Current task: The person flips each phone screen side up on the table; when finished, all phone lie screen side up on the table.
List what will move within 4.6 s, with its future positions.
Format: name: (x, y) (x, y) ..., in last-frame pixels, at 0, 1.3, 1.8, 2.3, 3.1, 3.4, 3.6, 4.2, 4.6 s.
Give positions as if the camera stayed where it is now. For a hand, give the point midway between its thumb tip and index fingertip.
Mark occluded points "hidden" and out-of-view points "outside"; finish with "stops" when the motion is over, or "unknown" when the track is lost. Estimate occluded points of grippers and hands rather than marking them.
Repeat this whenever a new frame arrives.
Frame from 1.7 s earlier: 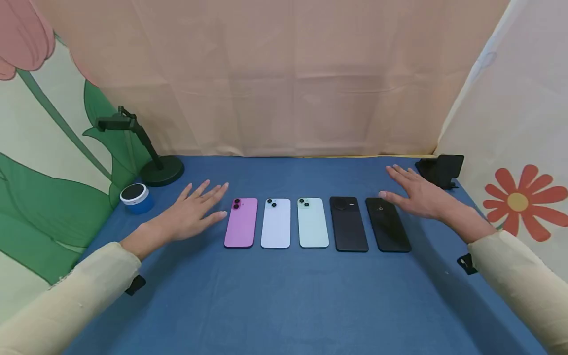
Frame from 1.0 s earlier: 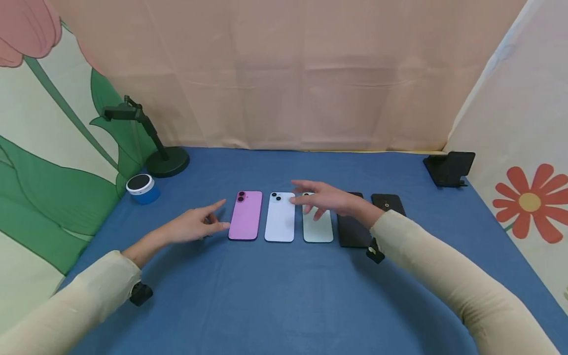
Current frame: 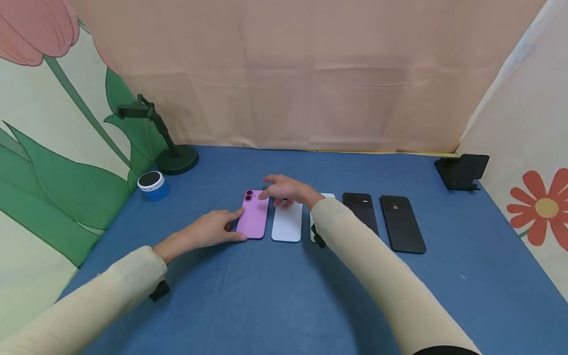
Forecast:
left hand: (242, 224) (241, 224) (242, 224) (241, 223) (241, 224) (240, 224) (240, 225) (251, 219) (256, 222)

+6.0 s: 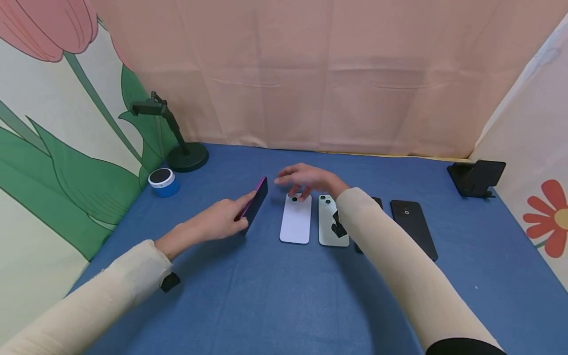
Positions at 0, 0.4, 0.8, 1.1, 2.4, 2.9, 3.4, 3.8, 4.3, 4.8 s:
pink phone: (254, 204) (253, 202) (252, 201) (253, 197) (256, 206) (255, 211) stops
left hand: (249, 206) (241, 201) (237, 198) (238, 197) (241, 209) (240, 215) (241, 217) (242, 219) (243, 225) (241, 225)
right hand: (273, 179) (274, 181) (274, 182) (269, 184) (261, 191) (260, 195) stops

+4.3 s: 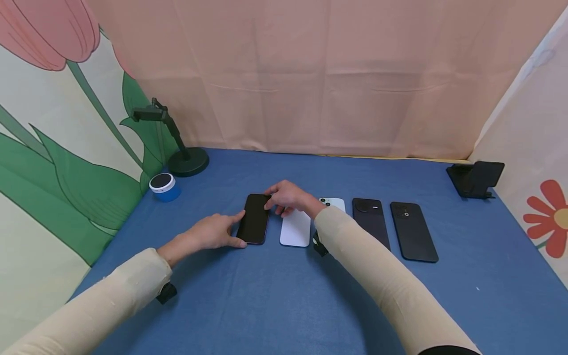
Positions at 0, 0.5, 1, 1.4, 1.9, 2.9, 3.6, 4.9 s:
left hand: (243, 228) (241, 229) (242, 227) (262, 219) (281, 230) (285, 231) (283, 230) (291, 228)
right hand: (260, 200) (260, 200) (263, 195) (279, 191) (300, 195) (297, 194) (296, 195) (297, 200)

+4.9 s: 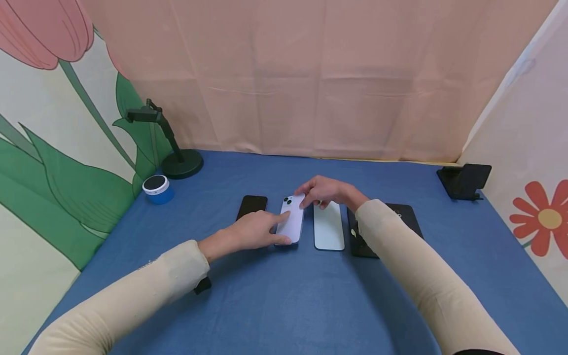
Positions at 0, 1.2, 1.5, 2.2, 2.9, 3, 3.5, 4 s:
pale lavender phone: (290, 219) (291, 217) (288, 208) (281, 210) (281, 200) (282, 200) (284, 204) (285, 210)
left hand: (287, 229) (295, 226) (286, 218) (267, 206) (266, 201) (267, 201) (270, 207) (272, 213)
right hand: (293, 201) (292, 198) (294, 189) (300, 192) (291, 188) (292, 187) (291, 188) (291, 194)

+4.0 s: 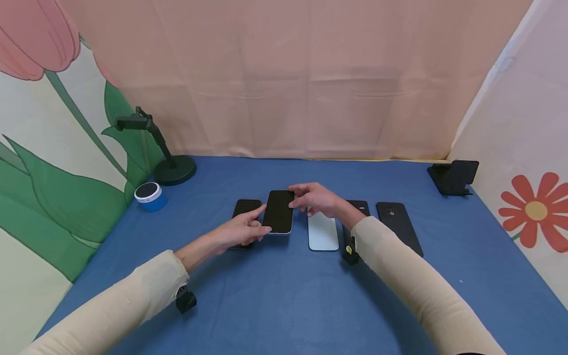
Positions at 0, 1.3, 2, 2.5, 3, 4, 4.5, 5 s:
left hand: (266, 216) (268, 226) (268, 228) (270, 233) (270, 234) (276, 230) (301, 228) (309, 237)
right hand: (284, 196) (282, 205) (284, 206) (284, 206) (283, 205) (286, 201) (310, 194) (319, 199)

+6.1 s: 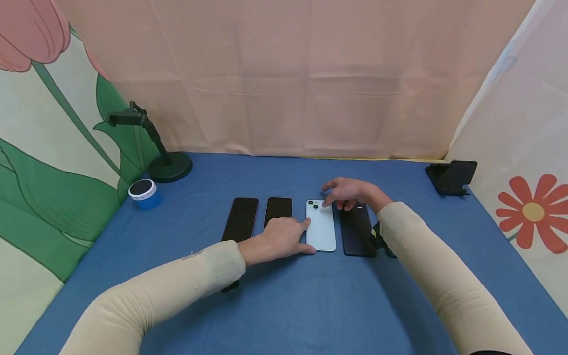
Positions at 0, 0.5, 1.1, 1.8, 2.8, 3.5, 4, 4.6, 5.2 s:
pale mint phone: (320, 226) (320, 225) (319, 224) (319, 223) (318, 220) (318, 218) (315, 215) (307, 215) (308, 210)
left hand: (309, 236) (308, 236) (307, 236) (307, 236) (321, 233) (326, 229) (320, 225) (300, 214) (294, 209)

